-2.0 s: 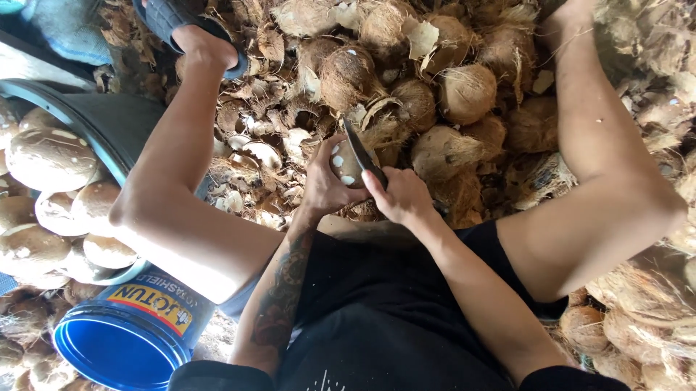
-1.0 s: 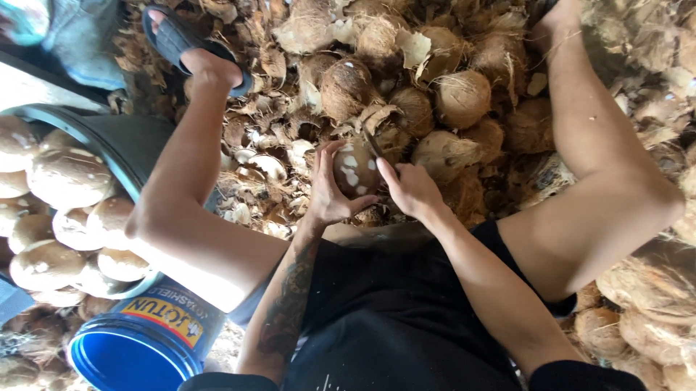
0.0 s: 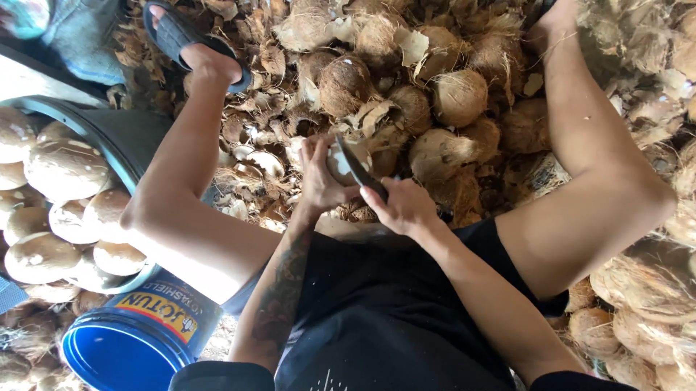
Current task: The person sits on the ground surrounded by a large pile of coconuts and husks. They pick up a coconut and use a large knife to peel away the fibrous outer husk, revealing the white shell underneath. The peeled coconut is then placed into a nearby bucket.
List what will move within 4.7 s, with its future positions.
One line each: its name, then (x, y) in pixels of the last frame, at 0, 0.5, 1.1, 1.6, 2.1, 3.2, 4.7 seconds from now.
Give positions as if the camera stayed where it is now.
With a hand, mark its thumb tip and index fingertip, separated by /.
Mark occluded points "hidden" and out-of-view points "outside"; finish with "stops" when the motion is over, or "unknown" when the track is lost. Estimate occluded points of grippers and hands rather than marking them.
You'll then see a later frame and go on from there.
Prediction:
shelled coconut with white patches: (346, 162) (352, 168) (351, 167) (350, 168) (358, 172) (354, 170) (352, 167)
large dark-bladed knife: (363, 176) (363, 171) (367, 167) (369, 165) (384, 156) (374, 153) (357, 179)
left hand: (361, 185)/(338, 137) (368, 187)/(340, 141) (370, 181)/(337, 137) (368, 187)/(336, 142) (373, 196)/(345, 145) (368, 195)/(337, 141) (372, 193)/(347, 149)
right hand: (360, 185)/(380, 208) (364, 182)/(382, 202) (371, 175)/(386, 196) (368, 175)/(383, 198) (380, 164)/(399, 196) (372, 164)/(387, 186) (355, 196)/(377, 200)

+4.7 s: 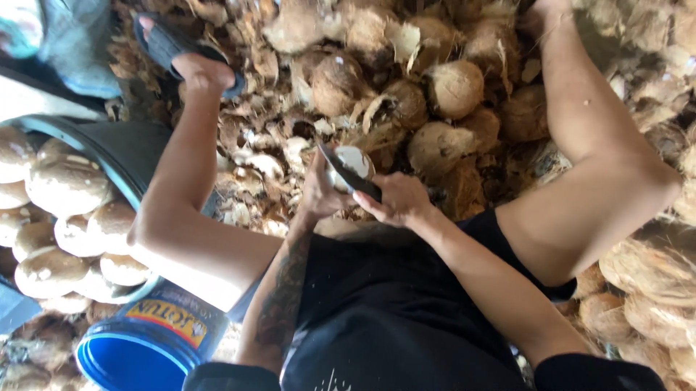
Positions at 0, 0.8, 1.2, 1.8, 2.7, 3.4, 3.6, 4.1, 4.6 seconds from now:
shelled coconut with white patches: (350, 169) (344, 182) (340, 179) (338, 176) (338, 177) (333, 175) (333, 173) (333, 174) (339, 177)
large dark-bladed knife: (357, 181) (364, 164) (355, 169) (356, 158) (351, 172) (357, 174) (361, 167) (348, 173) (351, 173)
left hand: (372, 195)/(344, 152) (361, 205)/(341, 158) (365, 201)/(339, 153) (347, 182)/(332, 149) (341, 169)/(328, 147) (328, 160)/(315, 149) (324, 157)/(314, 147) (322, 156)/(317, 149) (323, 156)/(320, 151)
right hand: (355, 198)/(378, 201) (365, 180)/(383, 200) (354, 181)/(378, 200) (352, 167)/(373, 195) (348, 182)/(369, 198) (348, 182)/(364, 198) (359, 175)/(376, 194) (346, 185)/(370, 203) (348, 190)/(369, 192)

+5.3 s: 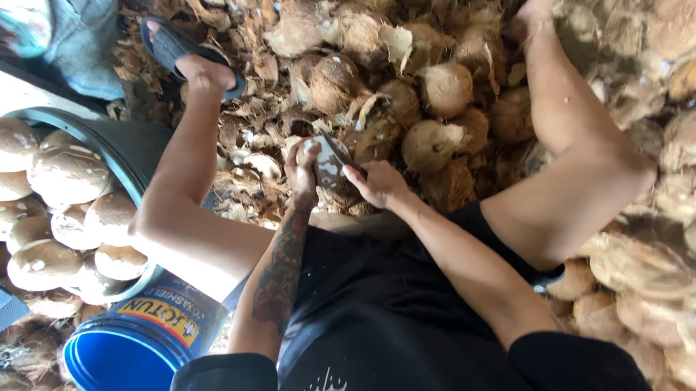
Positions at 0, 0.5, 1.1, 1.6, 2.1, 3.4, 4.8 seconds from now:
shelled coconut with white patches: (325, 161) (331, 165) (334, 168) (335, 164) (332, 166) (335, 165) (339, 164)
large dark-bladed knife: (345, 160) (350, 162) (351, 164) (343, 163) (353, 171) (344, 157) (349, 162)
left hand: (326, 142)/(315, 137) (316, 140)/(313, 142) (312, 142)/(315, 150) (314, 142)/(312, 152) (318, 141)/(316, 150) (312, 143)/(315, 153) (322, 141)/(318, 144)
right hand: (341, 172)/(363, 193) (345, 172)/(365, 189) (347, 171)/(364, 195) (340, 183)/(359, 193) (358, 186)/(379, 192) (341, 172)/(362, 194) (343, 176)/(366, 186)

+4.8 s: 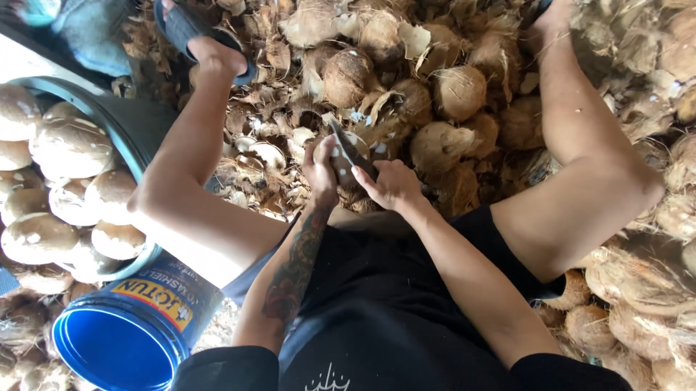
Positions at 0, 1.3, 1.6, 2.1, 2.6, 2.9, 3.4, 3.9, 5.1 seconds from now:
large dark-bladed knife: (357, 159) (371, 146) (356, 151) (351, 156) (345, 147) (346, 134) (374, 145) (357, 157) (357, 154)
left hand: (333, 135)/(328, 137) (346, 148)/(331, 136) (348, 146)/(332, 135) (324, 141)/(323, 135) (331, 139)/(324, 136) (337, 141)/(326, 137) (341, 148)/(329, 138) (356, 167)/(342, 143) (361, 168)/(347, 142)
right hand: (351, 172)/(371, 184) (368, 155)/(385, 188) (354, 160)/(378, 190) (348, 170)/(371, 195) (339, 157)/(364, 181) (343, 145)/(362, 180) (374, 147)/(391, 184) (353, 173)/(370, 178) (349, 166)/(370, 185)

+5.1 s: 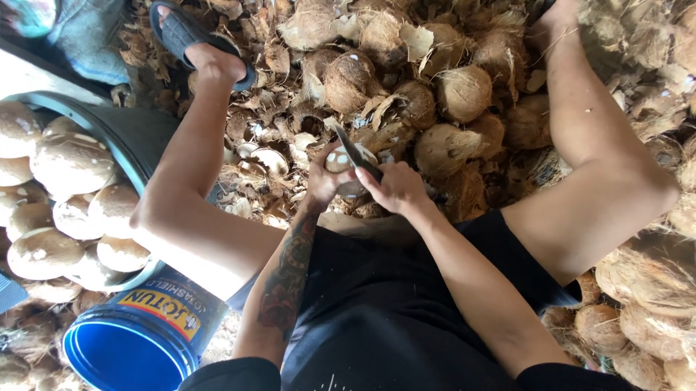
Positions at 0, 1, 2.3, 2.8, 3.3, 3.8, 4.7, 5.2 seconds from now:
shelled coconut with white patches: (350, 169) (344, 169) (339, 171) (345, 160) (347, 170) (346, 162) stops
large dark-bladed knife: (360, 161) (358, 165) (362, 155) (359, 164) (377, 147) (365, 147) (350, 169) (360, 170)
left hand: (365, 176)/(349, 148) (353, 166)/(333, 146) (347, 159)/(326, 144) (340, 149)/(326, 141) (360, 168)/(338, 143) (363, 170)/(338, 143) (358, 174)/(336, 140) (364, 174)/(338, 129)
right hand: (353, 174)/(375, 192) (357, 177)/(381, 202) (354, 161)/(369, 192) (353, 177)/(373, 199) (364, 155)/(384, 181) (364, 165)/(382, 188) (349, 182)/(372, 189) (352, 185)/(376, 177)

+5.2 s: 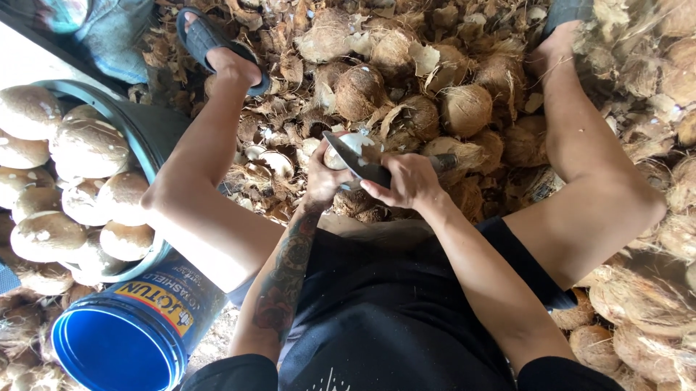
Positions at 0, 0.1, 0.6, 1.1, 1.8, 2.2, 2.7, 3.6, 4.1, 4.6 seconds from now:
shelled coconut with white patches: (351, 159) (350, 159) (354, 160) (348, 157) (355, 159) (349, 160) (351, 183) (346, 171) (349, 178) (356, 165)
large dark-bladed knife: (368, 169) (368, 168) (374, 162) (404, 139) (390, 151) (385, 164) (407, 114) (414, 127) (398, 147) (382, 178)
left hand: (371, 173)/(349, 130) (373, 170)/(349, 128) (368, 168)/(349, 129) (344, 167)/(341, 126) (347, 165)/(351, 134) (327, 158)/(345, 144) (332, 184)/(352, 153) (344, 188)/(329, 128) (330, 197)/(349, 134) (361, 182)/(353, 137)
right hand: (360, 183)/(382, 178) (363, 179)/(385, 175) (371, 179)/(389, 161) (414, 160)/(423, 158) (402, 167)/(415, 154) (394, 191)/(403, 171) (409, 144)/(424, 149) (411, 149)/(424, 143) (397, 173)/(409, 169) (388, 198)/(403, 177)

